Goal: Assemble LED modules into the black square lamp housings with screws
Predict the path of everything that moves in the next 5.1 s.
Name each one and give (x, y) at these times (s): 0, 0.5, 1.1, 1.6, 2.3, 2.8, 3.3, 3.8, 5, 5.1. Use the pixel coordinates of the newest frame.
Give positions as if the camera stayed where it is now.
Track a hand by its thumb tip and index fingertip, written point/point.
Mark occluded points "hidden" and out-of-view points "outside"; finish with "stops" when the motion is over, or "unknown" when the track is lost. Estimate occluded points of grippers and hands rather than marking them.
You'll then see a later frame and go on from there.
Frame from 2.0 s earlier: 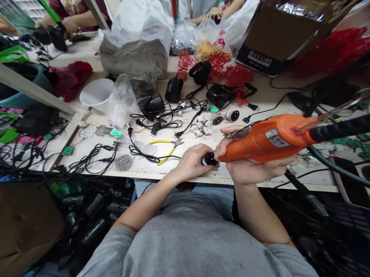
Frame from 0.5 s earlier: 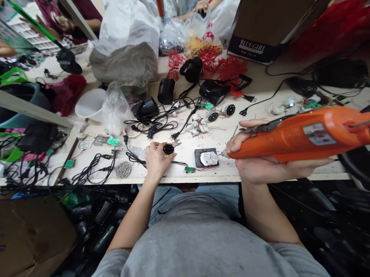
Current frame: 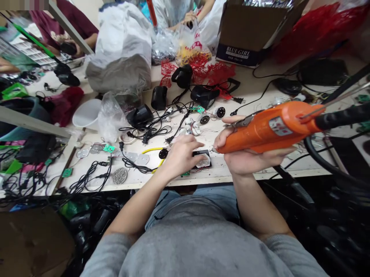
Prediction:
orange electric screwdriver: (267, 129) (268, 134) (252, 146) (240, 143) (236, 147) (268, 144) (241, 138) (232, 141) (222, 139) (219, 139)
left hand: (202, 155)/(202, 149) (215, 148)/(214, 147) (206, 170)/(205, 157) (201, 163)/(197, 156) (200, 163)/(199, 156) (200, 163)/(198, 156) (198, 162)/(199, 155) (198, 162)/(199, 156) (205, 163)/(201, 157) (205, 163)/(201, 156)
right hand: (300, 143)/(229, 125) (306, 148)/(235, 128) (281, 159)/(225, 138) (264, 152)/(218, 137) (266, 160)/(212, 141) (297, 172)/(228, 135) (268, 153)/(209, 133) (264, 157)/(202, 139) (258, 153)/(193, 140) (250, 149)/(193, 141)

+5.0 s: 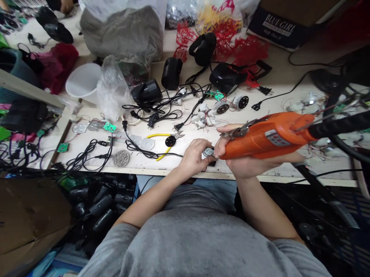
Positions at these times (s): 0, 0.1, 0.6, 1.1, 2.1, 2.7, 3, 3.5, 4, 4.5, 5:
orange electric screwdriver: (267, 138) (264, 137) (266, 136) (250, 128) (235, 122) (226, 120) (223, 119) (277, 129) (267, 127) (256, 124) (260, 130)
left hand: (216, 156)/(213, 149) (215, 156)/(213, 149) (215, 156)/(213, 150) (210, 156)/(209, 147) (209, 157)/(206, 147) (211, 156)/(205, 146) (211, 157)/(206, 146) (213, 164)/(211, 145) stops
right hand: (325, 165)/(220, 132) (316, 158)/(220, 133) (296, 153)/(220, 133) (286, 140)/(208, 124) (256, 132)/(200, 124) (256, 128)/(196, 129) (279, 124)/(196, 119) (338, 150)/(221, 128) (321, 147)/(221, 129) (318, 135)/(213, 128) (316, 141)/(220, 132)

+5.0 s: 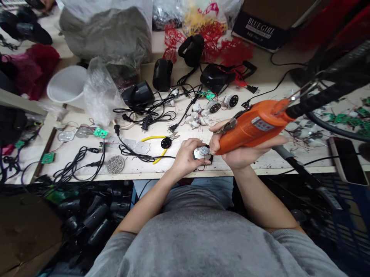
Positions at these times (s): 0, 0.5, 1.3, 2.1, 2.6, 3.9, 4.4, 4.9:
orange electric screwdriver: (253, 128) (265, 142) (269, 139) (273, 138) (294, 144) (283, 136) (297, 133) hidden
white LED module with green board and cord: (202, 152) (205, 153) (185, 145) (203, 153) (201, 156) (204, 154) stops
left hand: (211, 163)/(206, 147) (205, 154)/(205, 148) (184, 147)/(182, 137) (186, 160)/(193, 141) (200, 161)/(208, 152) (167, 149)/(163, 135) (171, 145)/(162, 138) (175, 143)/(166, 132)
right hand: (303, 135)/(216, 131) (312, 159)/(220, 137) (331, 163)/(224, 128) (325, 158)/(232, 129) (356, 173)/(246, 135) (321, 158)/(243, 131) (335, 154)/(251, 122) unknown

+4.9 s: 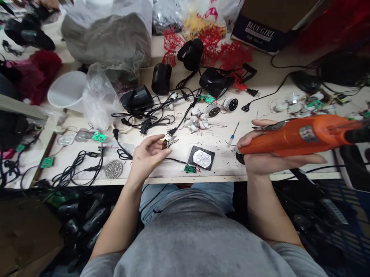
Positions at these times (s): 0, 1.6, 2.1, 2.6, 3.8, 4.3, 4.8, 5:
orange electric screwdriver: hidden (274, 134) (284, 150) (300, 176) (305, 149) (301, 147) (297, 145) (295, 144)
black round perforated cap: (165, 143) (178, 156) (189, 162) (189, 163) (187, 146) (202, 159) stops
left hand: (172, 149)/(164, 137) (175, 151)/(185, 151) (187, 157)/(198, 158) (189, 158)/(200, 160) (196, 154)/(190, 139) (207, 166)/(206, 151) stops

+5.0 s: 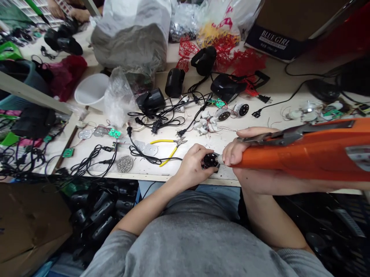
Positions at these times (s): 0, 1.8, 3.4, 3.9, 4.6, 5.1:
orange electric screwdriver: (309, 152) (277, 112) (316, 95) stops
white LED module with green board and cord: (209, 162) (208, 160) (178, 185) hidden hidden hidden
black-capped LED module with green board: (224, 115) (224, 115) (224, 115) (225, 109) (228, 115) (245, 170)
left hand: (214, 167)/(215, 155) (164, 154)/(165, 150) (143, 213)/(139, 216) (166, 128)/(166, 130) (171, 111)/(175, 110) (164, 121)/(170, 121)
right hand: (302, 177)/(249, 136) (245, 141)/(271, 120) (174, 186)/(174, 180) (214, 108)/(225, 105) (217, 117)/(238, 93) (233, 168)/(252, 151)

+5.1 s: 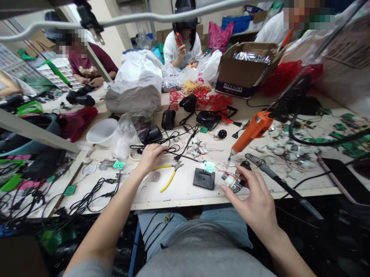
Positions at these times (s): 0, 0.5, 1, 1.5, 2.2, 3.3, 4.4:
black-capped LED module with green board: (232, 182) (219, 181) (223, 188) (225, 185) (217, 175) (231, 168) (220, 157)
left hand: (163, 150)/(167, 149) (161, 149)/(164, 148) (155, 148)/(156, 150) (157, 145)/(157, 146) (156, 147)/(157, 148) (144, 148)/(149, 143) (145, 142)/(152, 139)
right hand: (223, 181)/(232, 164) (212, 182)/(218, 164) (212, 192)/(220, 170) (214, 190)/(222, 168) (206, 176)/(214, 156) (224, 168)/(235, 154) (211, 156)/(220, 144)

